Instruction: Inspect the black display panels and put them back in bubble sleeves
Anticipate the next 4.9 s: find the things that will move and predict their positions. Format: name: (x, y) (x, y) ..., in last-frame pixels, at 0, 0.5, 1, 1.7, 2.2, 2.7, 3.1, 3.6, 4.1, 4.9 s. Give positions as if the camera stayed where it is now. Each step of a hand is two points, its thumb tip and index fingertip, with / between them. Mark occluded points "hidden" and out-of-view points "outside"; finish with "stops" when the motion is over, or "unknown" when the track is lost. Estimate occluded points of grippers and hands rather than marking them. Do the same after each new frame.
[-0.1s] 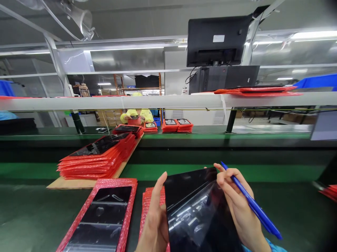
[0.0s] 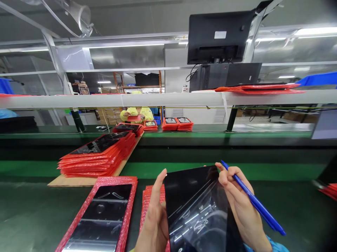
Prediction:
blue pen: (253, 199) (242, 186) (247, 189) (241, 184) (233, 190) (235, 212) (240, 227) outside outside (216, 249)
black display panel: (201, 216) (202, 215) (202, 219) (202, 216) (194, 223) (169, 234) (172, 234) (173, 237) (165, 239) (91, 243)
red bubble sleeve: (146, 212) (146, 212) (146, 212) (146, 212) (146, 212) (146, 212) (146, 212) (207, 231) (202, 239) (118, 239)
left hand: (150, 194)/(160, 169) (154, 189)/(171, 173) (161, 190)/(174, 173) (164, 191)/(172, 173) (169, 205)/(157, 179) (150, 209)/(148, 199) (148, 223)/(140, 204) (147, 223)/(145, 218) (142, 217)/(139, 203) (92, 205)/(88, 195)
right hand: (222, 176)/(229, 178) (218, 170)/(224, 167) (218, 173)/(226, 172) (216, 171)/(224, 163) (215, 176)/(217, 165) (223, 204)/(220, 200) (222, 211)/(217, 200) outside/(198, 242) (210, 251)/(203, 240) (188, 250)/outside

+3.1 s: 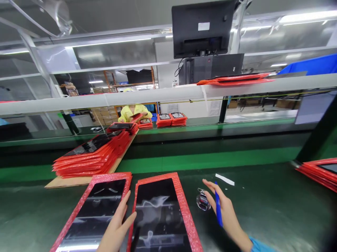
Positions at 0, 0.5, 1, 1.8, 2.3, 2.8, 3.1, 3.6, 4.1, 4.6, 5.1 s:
blue pen: (218, 205) (198, 229) (201, 227) (195, 224) (190, 227) (198, 216) (226, 198) (217, 183) (214, 195) (216, 198) (221, 188)
black display panel: (159, 217) (158, 218) (146, 218) (81, 228) (92, 200) stops
black display panel: hidden hidden hidden (157, 214) (157, 214) (162, 211) (166, 203) (160, 180) (155, 176) (155, 176) (149, 179)
red bubble sleeve: (180, 209) (179, 206) (174, 212) (109, 224) (102, 176) stops
left hand: (136, 209)/(131, 194) (136, 209)/(135, 206) (130, 204)/(129, 193) (85, 199)/(82, 191) unknown
right hand: (203, 193)/(202, 185) (187, 228)/(182, 221) (191, 227)/(185, 218) (172, 228)/(184, 234) (175, 234)/(185, 238) (176, 212)/(180, 218) (204, 177)/(196, 178) (191, 175)/(186, 167) (185, 189)/(180, 177) (181, 181)/(190, 192) (192, 168)/(184, 166)

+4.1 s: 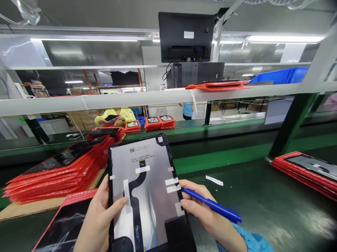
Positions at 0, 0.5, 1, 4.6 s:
blue pen: (212, 204) (213, 208) (218, 196) (194, 225)
black display panel: (147, 197) (149, 198) (140, 201) (141, 206)
left hand: (133, 188)/(119, 166) (138, 197)/(120, 173) (132, 194)/(122, 175) unknown
right hand: (181, 201)/(174, 188) (176, 192)/(186, 203) (187, 177)/(178, 174) outside/(163, 187)

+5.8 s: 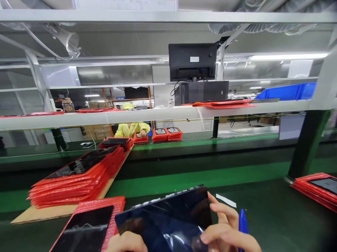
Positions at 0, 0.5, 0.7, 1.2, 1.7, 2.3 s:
blue pen: hidden (230, 208) (226, 205) (221, 200) (224, 198) (217, 196)
black display panel: hidden (181, 223) (181, 221) (175, 223) (174, 232) (180, 233)

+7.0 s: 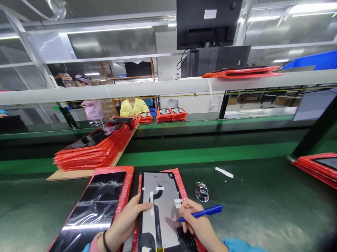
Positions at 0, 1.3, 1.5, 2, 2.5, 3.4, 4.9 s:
blue pen: (201, 213) (228, 186) (228, 194) (232, 193) (228, 204) (224, 206) (215, 187)
black display panel: (163, 211) (162, 176) (162, 178) (162, 178) (160, 178) (160, 178) (159, 174)
left hand: (154, 204)/(153, 196) (148, 162)/(139, 149) (149, 165)/(139, 152) (149, 162)/(143, 152) (146, 162)/(140, 152) (148, 162)/(140, 151) (154, 172)/(148, 163)
right hand: (179, 207)/(181, 218) (195, 176)/(191, 167) (190, 180)/(190, 181) (195, 178)/(191, 173) (191, 200)/(186, 169) (193, 199)/(191, 167) (191, 170)/(193, 155)

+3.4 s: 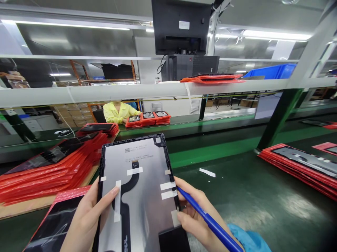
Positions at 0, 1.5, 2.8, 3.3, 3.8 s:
blue pen: (209, 219) (198, 196) hidden (193, 212) (204, 216)
black display panel: (138, 196) (137, 191) (168, 176) (125, 170) (129, 182)
left hand: (121, 180)/(114, 165) (130, 190)/(123, 180) (121, 176)/(120, 177) (79, 188)/(77, 187) (78, 180)/(78, 178)
right hand: (176, 217)/(172, 178) (174, 180)/(176, 161) unknown

